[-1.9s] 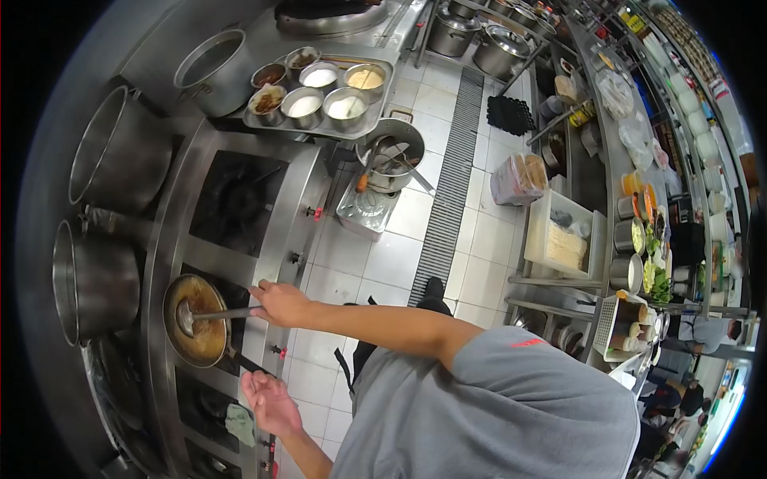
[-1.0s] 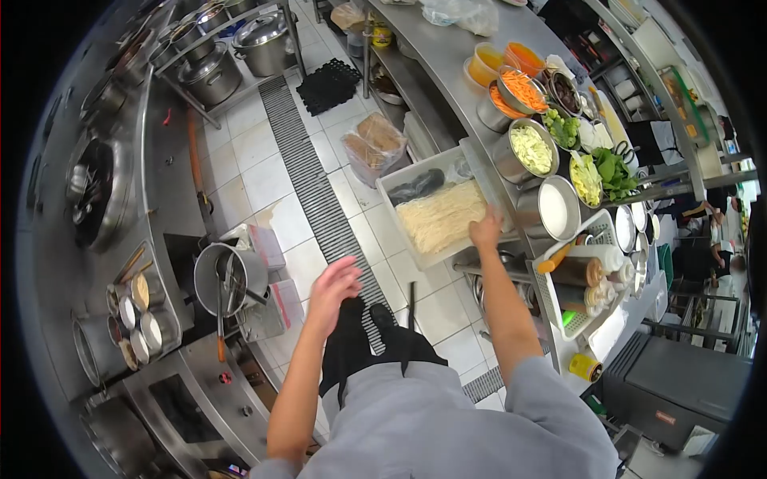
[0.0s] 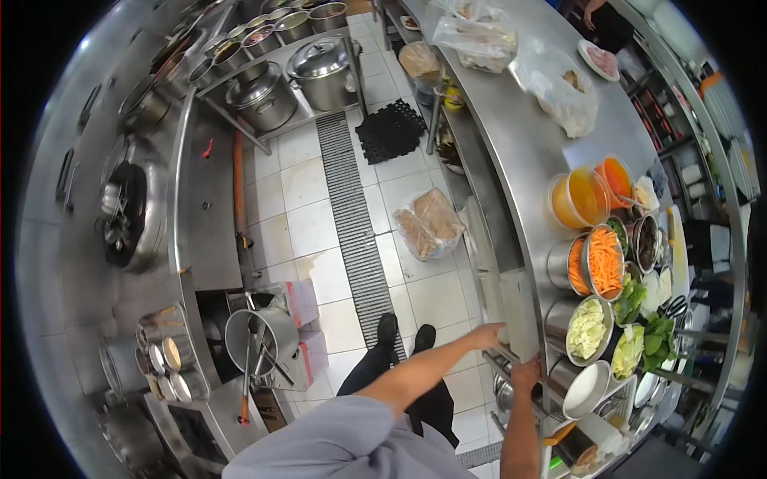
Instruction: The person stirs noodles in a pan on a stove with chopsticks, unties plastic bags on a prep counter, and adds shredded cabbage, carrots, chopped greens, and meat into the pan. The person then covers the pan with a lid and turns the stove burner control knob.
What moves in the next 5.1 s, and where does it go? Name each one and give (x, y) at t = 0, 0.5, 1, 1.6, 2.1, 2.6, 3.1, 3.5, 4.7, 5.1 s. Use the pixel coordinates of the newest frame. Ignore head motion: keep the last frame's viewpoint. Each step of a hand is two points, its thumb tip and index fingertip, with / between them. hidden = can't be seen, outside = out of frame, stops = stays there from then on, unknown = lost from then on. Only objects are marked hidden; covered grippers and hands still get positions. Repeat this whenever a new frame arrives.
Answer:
white plastic bin of noodles: (513, 311) (500, 361) stops
left hand: (499, 343)/(502, 325) (328, 398)/(318, 379) outside/(317, 477) outside outside outside outside outside outside outside
right hand: (521, 365)/(536, 355) (515, 359)/(534, 351) (452, 349)/(458, 326) (333, 411)/(321, 391) (345, 383)/(332, 364) (361, 387)/(351, 367) (302, 461)/(288, 448) outside outside outside

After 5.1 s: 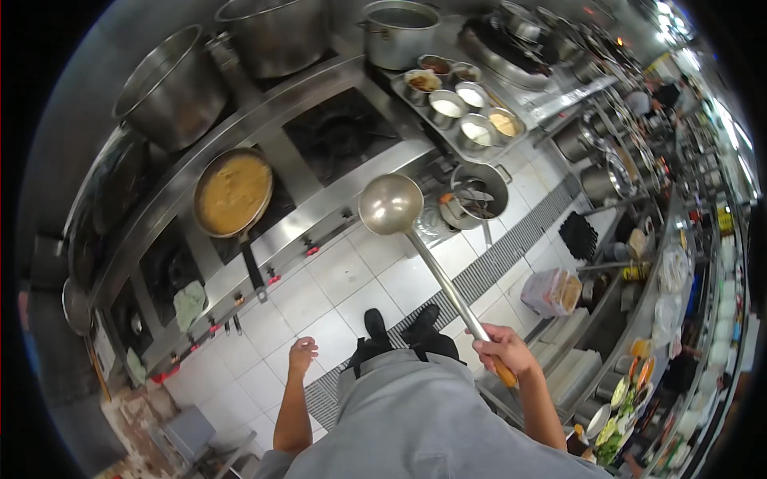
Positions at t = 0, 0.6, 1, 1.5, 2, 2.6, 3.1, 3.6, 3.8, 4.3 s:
steel ladle with wooden handle: (434, 268) (387, 106) (190, 39) (188, 37) (271, 195) (465, 275) (479, 213) (458, 209) stops
left hand: (311, 344)/(312, 342) (323, 353)/(324, 356) (293, 358)/(295, 358) (287, 360)/(290, 361) (270, 333)/(272, 334) (296, 346)/(297, 348) (316, 349)/(313, 349) (334, 345)/(334, 342) (350, 292)/(347, 292) (380, 249)/(376, 251)
right hand: (476, 344)/(468, 335) (419, 188)/(412, 171) (171, 52)/(177, 47) (169, 59)/(173, 48) (286, 234)/(270, 203) (471, 344)/(482, 322) (492, 241)/(497, 228) (521, 240)/(533, 232) (523, 299)/(530, 288) (545, 259)/(552, 253)

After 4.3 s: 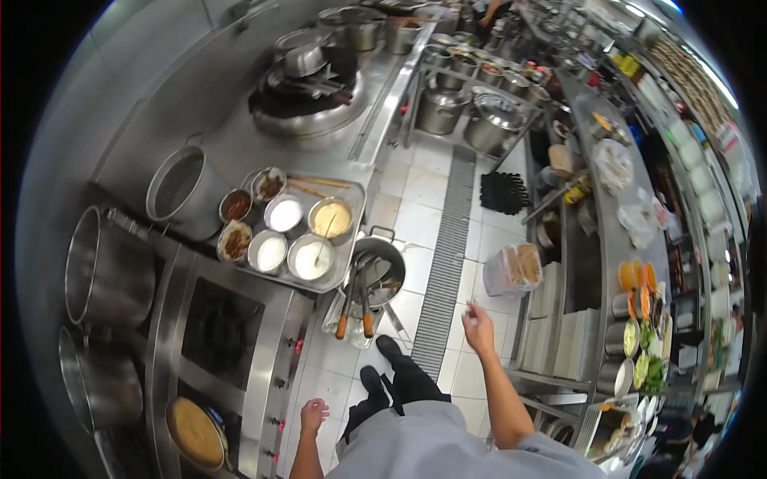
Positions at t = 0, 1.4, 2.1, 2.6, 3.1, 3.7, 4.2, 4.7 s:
long wooden chopsticks: (316, 183) (280, 177) (187, 433) (200, 442) (194, 440) (196, 442) (207, 451) (197, 442)
left hand: (321, 403)/(321, 402) outside outside/(257, 477) stops
right hand: (465, 316)/(469, 303) (317, 202)/(310, 198) (196, 429)/(191, 423) (200, 440)/(200, 432) (194, 436)/(194, 431) (200, 441)/(201, 436) (208, 448)/(206, 444) (200, 439)/(198, 432)

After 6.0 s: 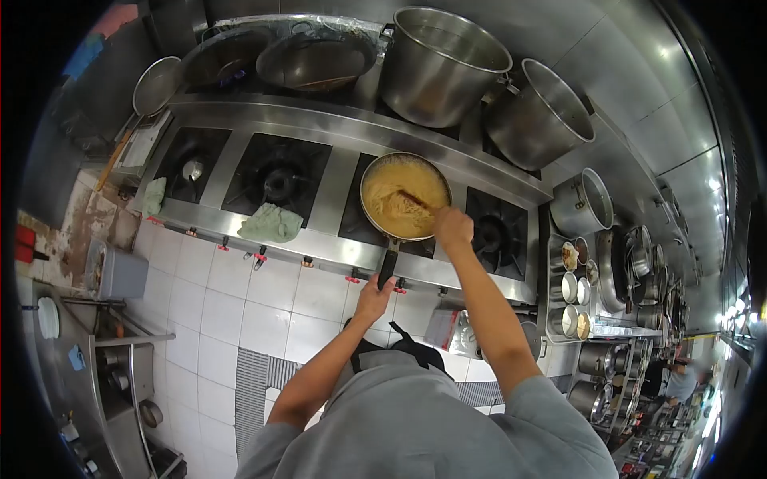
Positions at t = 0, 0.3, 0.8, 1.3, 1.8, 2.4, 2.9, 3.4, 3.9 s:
long wooden chopsticks: (423, 205) (421, 208) (414, 220) (432, 206) (423, 209) (435, 234) (441, 234) (435, 208) (432, 229)
right hand: (442, 219)/(441, 220) (438, 220)/(438, 220) (431, 228)/(437, 228) (447, 226)/(449, 225) (443, 219)/(446, 221) (458, 247)/(455, 246) (465, 244)/(466, 243) (451, 224)/(451, 225) (447, 241)/(448, 243)

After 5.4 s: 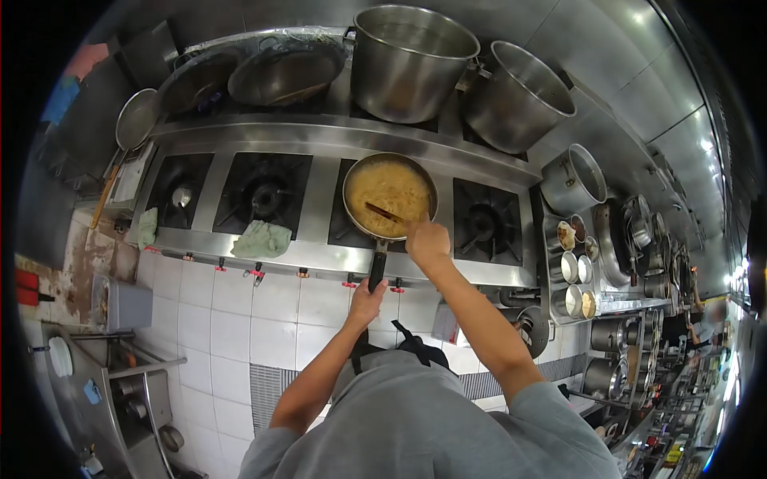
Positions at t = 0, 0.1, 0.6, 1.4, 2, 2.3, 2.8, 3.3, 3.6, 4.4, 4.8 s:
long wooden chopsticks: (394, 218) (408, 205) (422, 211) (401, 225) (404, 224) (408, 211) (427, 232) (438, 216) (427, 216) (421, 221) (426, 227)
right hand: (412, 230)/(410, 225) (428, 217)/(426, 214) (440, 225)/(437, 225) (423, 234)/(431, 238) (416, 234)/(421, 233) (428, 228)/(427, 220) (456, 254)/(446, 243) (462, 233)/(459, 224) (450, 228)/(452, 223) (446, 236)/(440, 228) (453, 246)/(443, 235)

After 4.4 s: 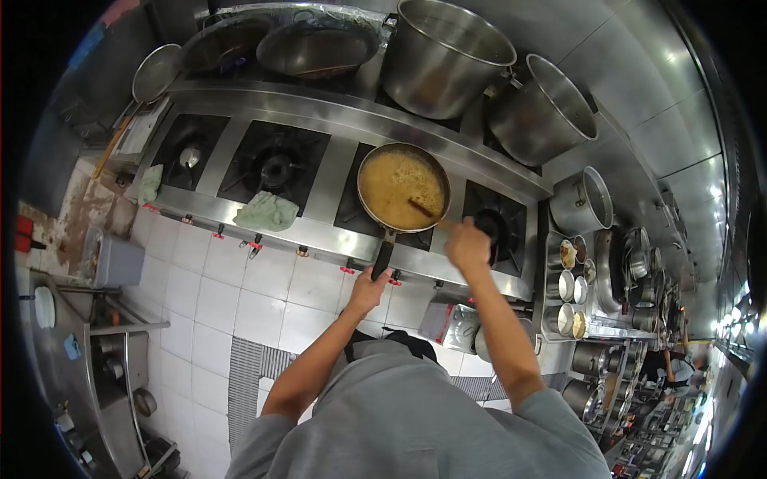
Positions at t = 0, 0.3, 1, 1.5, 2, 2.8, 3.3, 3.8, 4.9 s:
long wooden chopsticks: (434, 217) (438, 223) (439, 200) (422, 222) (424, 193) (439, 218) (408, 217) (454, 231) (437, 215)
right hand: (457, 235)/(452, 226) (463, 246)/(454, 234) (453, 216)/(455, 216) (441, 238)/(432, 227) (441, 208)/(444, 209) (467, 243)/(458, 229) (428, 245)/(423, 228) (467, 253)/(466, 249) (445, 234)/(445, 232)

